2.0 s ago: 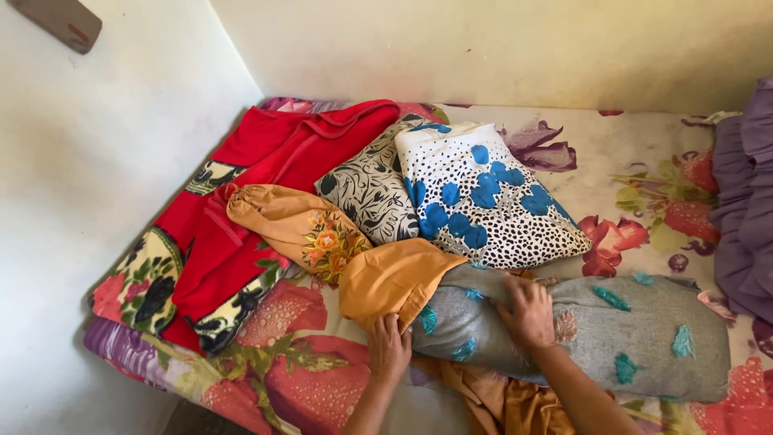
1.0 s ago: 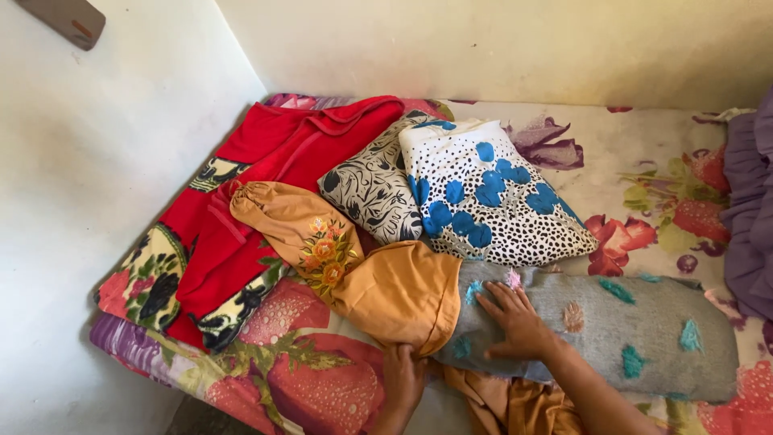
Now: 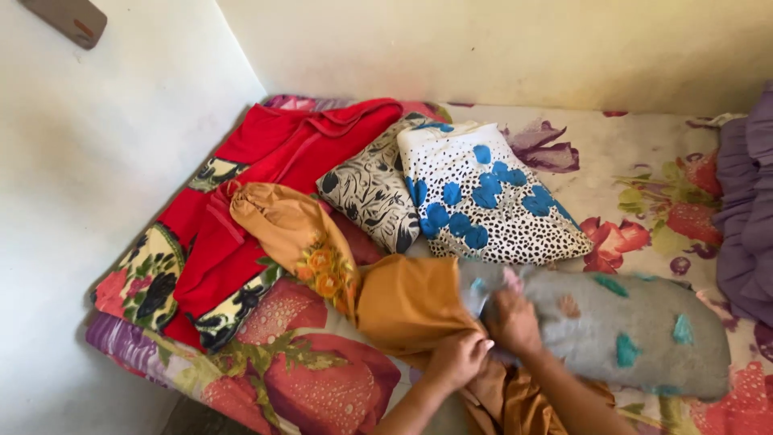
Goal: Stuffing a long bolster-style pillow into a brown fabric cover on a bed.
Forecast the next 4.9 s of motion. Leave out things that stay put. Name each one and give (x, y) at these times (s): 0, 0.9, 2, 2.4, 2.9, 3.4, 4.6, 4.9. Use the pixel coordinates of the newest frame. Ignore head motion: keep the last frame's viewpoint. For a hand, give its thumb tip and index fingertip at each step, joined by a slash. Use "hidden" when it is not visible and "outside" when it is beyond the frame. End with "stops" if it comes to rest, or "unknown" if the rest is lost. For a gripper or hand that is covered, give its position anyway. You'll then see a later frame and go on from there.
gray bolster pillow with colored tufts: (574, 324) (573, 344) (601, 347) (599, 347) (619, 358) (613, 362) (608, 358) (630, 364)
brown bolster cover with embroidered flowers: (360, 284) (349, 287) (416, 236) (416, 234) (408, 277) (383, 299) (399, 278) (418, 283)
left hand: (491, 341)/(485, 342) (438, 281)/(438, 273) (469, 326)/(464, 304) (471, 307)/(469, 301) (556, 331)/(555, 328) (438, 290)/(433, 280) (346, 286)/(358, 286) (349, 271)/(356, 269)
right hand: (490, 310)/(492, 293) (496, 339)/(497, 317) (500, 336)/(509, 299) (509, 345)/(500, 303) (504, 342)/(504, 323) (509, 286)/(510, 290) (490, 351)/(482, 348) (561, 308)/(552, 295)

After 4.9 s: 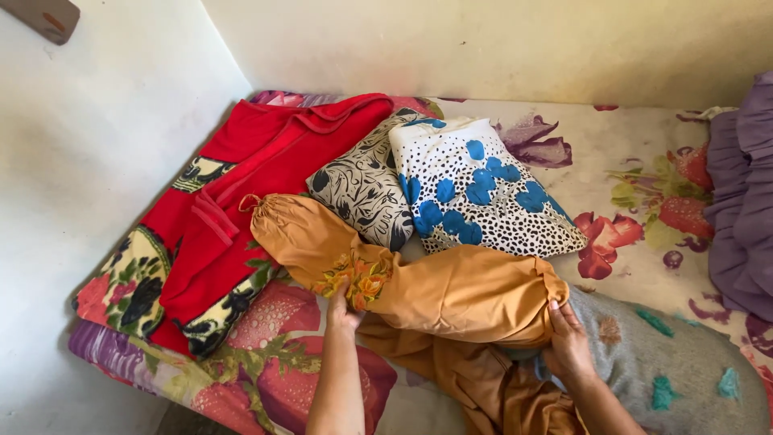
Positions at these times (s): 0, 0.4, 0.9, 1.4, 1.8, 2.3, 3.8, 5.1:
gray bolster pillow with colored tufts: (622, 360) (637, 364) (603, 360) (612, 393) (618, 383) (694, 325) (577, 390) (591, 378)
brown bolster cover with embroidered flowers: (411, 284) (413, 287) (398, 296) (392, 308) (398, 302) (471, 195) (417, 257) (438, 271)
left hand: (340, 274)/(348, 271) (311, 276)/(298, 287) (522, 329)/(507, 288) (532, 313)/(510, 294) (545, 279)/(538, 284) (540, 335)/(532, 333) (505, 311)/(497, 290) (377, 260)/(370, 255)
right hand: (553, 306)/(544, 293) (553, 324)/(560, 326) (563, 292)/(578, 274) (545, 371)/(534, 321) (550, 347)/(547, 314) (593, 312)/(595, 292) (512, 356)/(532, 317) (476, 303)/(502, 269)

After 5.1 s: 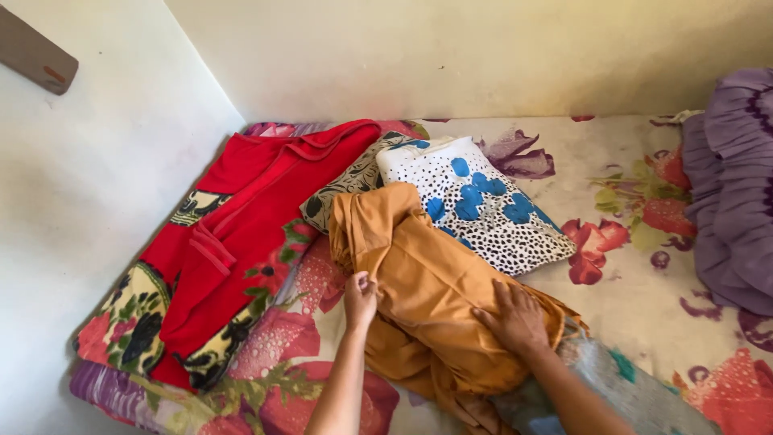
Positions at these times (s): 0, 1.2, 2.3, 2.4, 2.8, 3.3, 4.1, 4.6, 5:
gray bolster pillow with colored tufts: (592, 381) (572, 361) (589, 392) (601, 403) (582, 412) (601, 418) outside (598, 421) (614, 418)
brown bolster cover with embroidered flowers: (435, 284) (394, 249) (409, 266) (402, 270) (421, 275) (432, 301) (450, 296) (443, 296) (437, 285)
left hand: (374, 277)/(367, 272) (283, 212)/(289, 209) (452, 342)/(445, 318) (487, 382)/(478, 340) (493, 368)/(485, 357) (556, 422)/(532, 402) (578, 353)/(580, 347) (481, 346)/(439, 333) (477, 321)/(429, 323)
right hand: (473, 312)/(497, 278) (479, 299)/(499, 276) (485, 300)/(500, 281) (499, 313)/(514, 291) (591, 390)/(600, 342) (585, 389)/(596, 340) (587, 400)/(584, 356) (592, 392)/(585, 319) (587, 387)/(564, 335)

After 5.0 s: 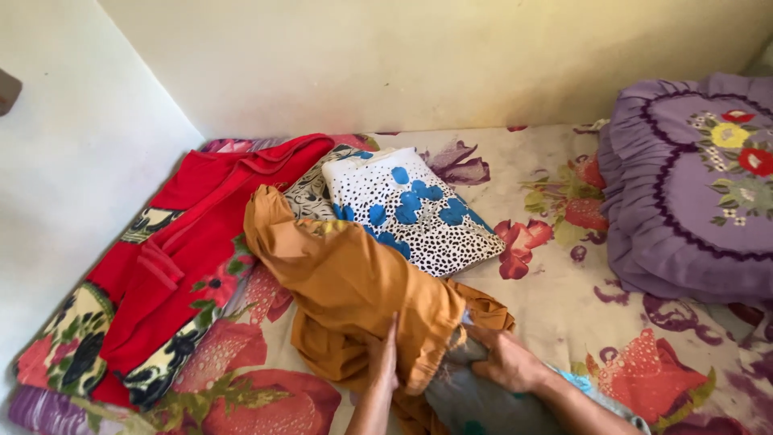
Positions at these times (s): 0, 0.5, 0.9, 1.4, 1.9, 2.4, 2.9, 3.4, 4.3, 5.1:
gray bolster pillow with colored tufts: (501, 393) (524, 334) (494, 345) (488, 369) (490, 373) (478, 395) (470, 381) (518, 409) (493, 395) (504, 386)
brown bolster cover with embroidered flowers: (356, 284) (392, 164) (398, 216) (409, 229) (407, 231) (408, 248) (423, 256) (454, 273) (450, 253) (446, 242)
left hand: (396, 316)/(359, 322) (388, 277)/(388, 272) (426, 314)/(402, 285) (459, 329)/(458, 331) (454, 312)/(460, 288) (495, 322)/(499, 322) (424, 339)/(421, 328) (506, 398)/(496, 396) (450, 281)/(426, 259) (490, 329)/(490, 310)
right hand: (479, 367)/(465, 322) (447, 341)/(427, 304) (431, 377)/(413, 356) (477, 334)/(499, 303) (485, 329)/(510, 309) (477, 356)/(482, 340) (519, 328)/(515, 315) (541, 347)/(545, 335) (523, 330)/(518, 318) (514, 353)/(527, 338)

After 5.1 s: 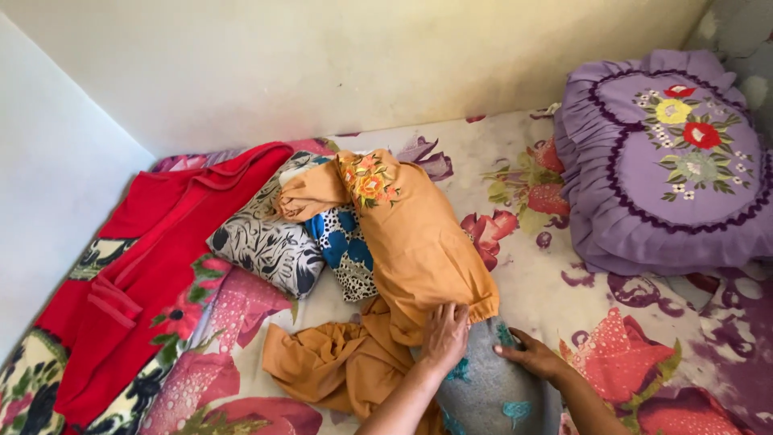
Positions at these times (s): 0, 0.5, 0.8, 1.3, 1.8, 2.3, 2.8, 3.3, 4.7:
gray bolster pillow with colored tufts: (489, 381) (471, 388) (476, 397) (496, 376) (520, 380) (519, 364) (567, 361) (555, 352) (522, 382)
brown bolster cover with embroidered flowers: (417, 242) (413, 245) (418, 254) (425, 246) (442, 243) (453, 231) (486, 224) (497, 217) (507, 249)
left hand: (469, 327)/(467, 308) (481, 315)/(485, 308) (474, 339)/(476, 332) (424, 337)/(421, 323) (480, 340)/(470, 328) (482, 311)/(484, 293) (507, 327)/(514, 319) (495, 308)/(484, 283) (489, 351)/(486, 341)
right hand: (496, 347)/(508, 329) (468, 363)/(487, 324) (480, 354)/(490, 331) (438, 411)/(437, 354) (521, 352)/(534, 311) (499, 406)/(512, 339) (595, 344)/(612, 312) (557, 342)/(590, 303) (583, 341)/(583, 313)

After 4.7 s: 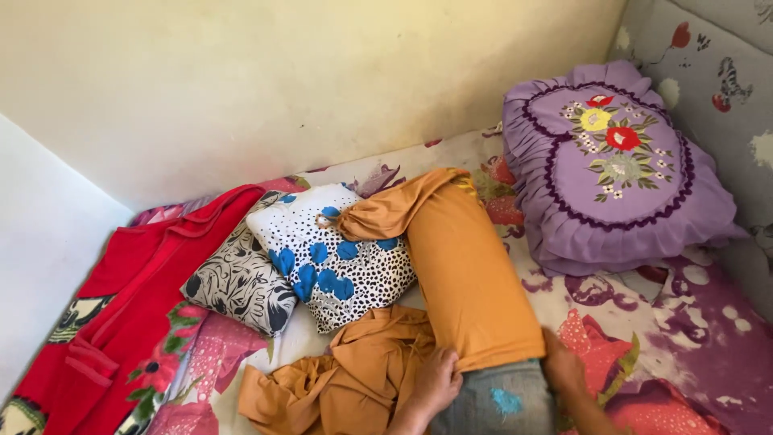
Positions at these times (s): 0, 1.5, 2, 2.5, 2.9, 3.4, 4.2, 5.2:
gray bolster pillow with colored tufts: (498, 396) (277, 424) (257, 431) outside outside outside outside outside
brown bolster cover with embroidered flowers: (465, 266) (372, 319) (376, 324) (373, 321) (379, 339) (364, 342) (368, 329) (368, 334)
left hand: (457, 369)/(453, 359) (273, 372)/(263, 360) unknown
right hand: (549, 347)/(546, 319) (459, 366)/(456, 351) (460, 307)/(460, 314) (455, 315)/(459, 299) (495, 345)/(506, 343) (474, 276)/(477, 268) (396, 342)/(404, 315) outside

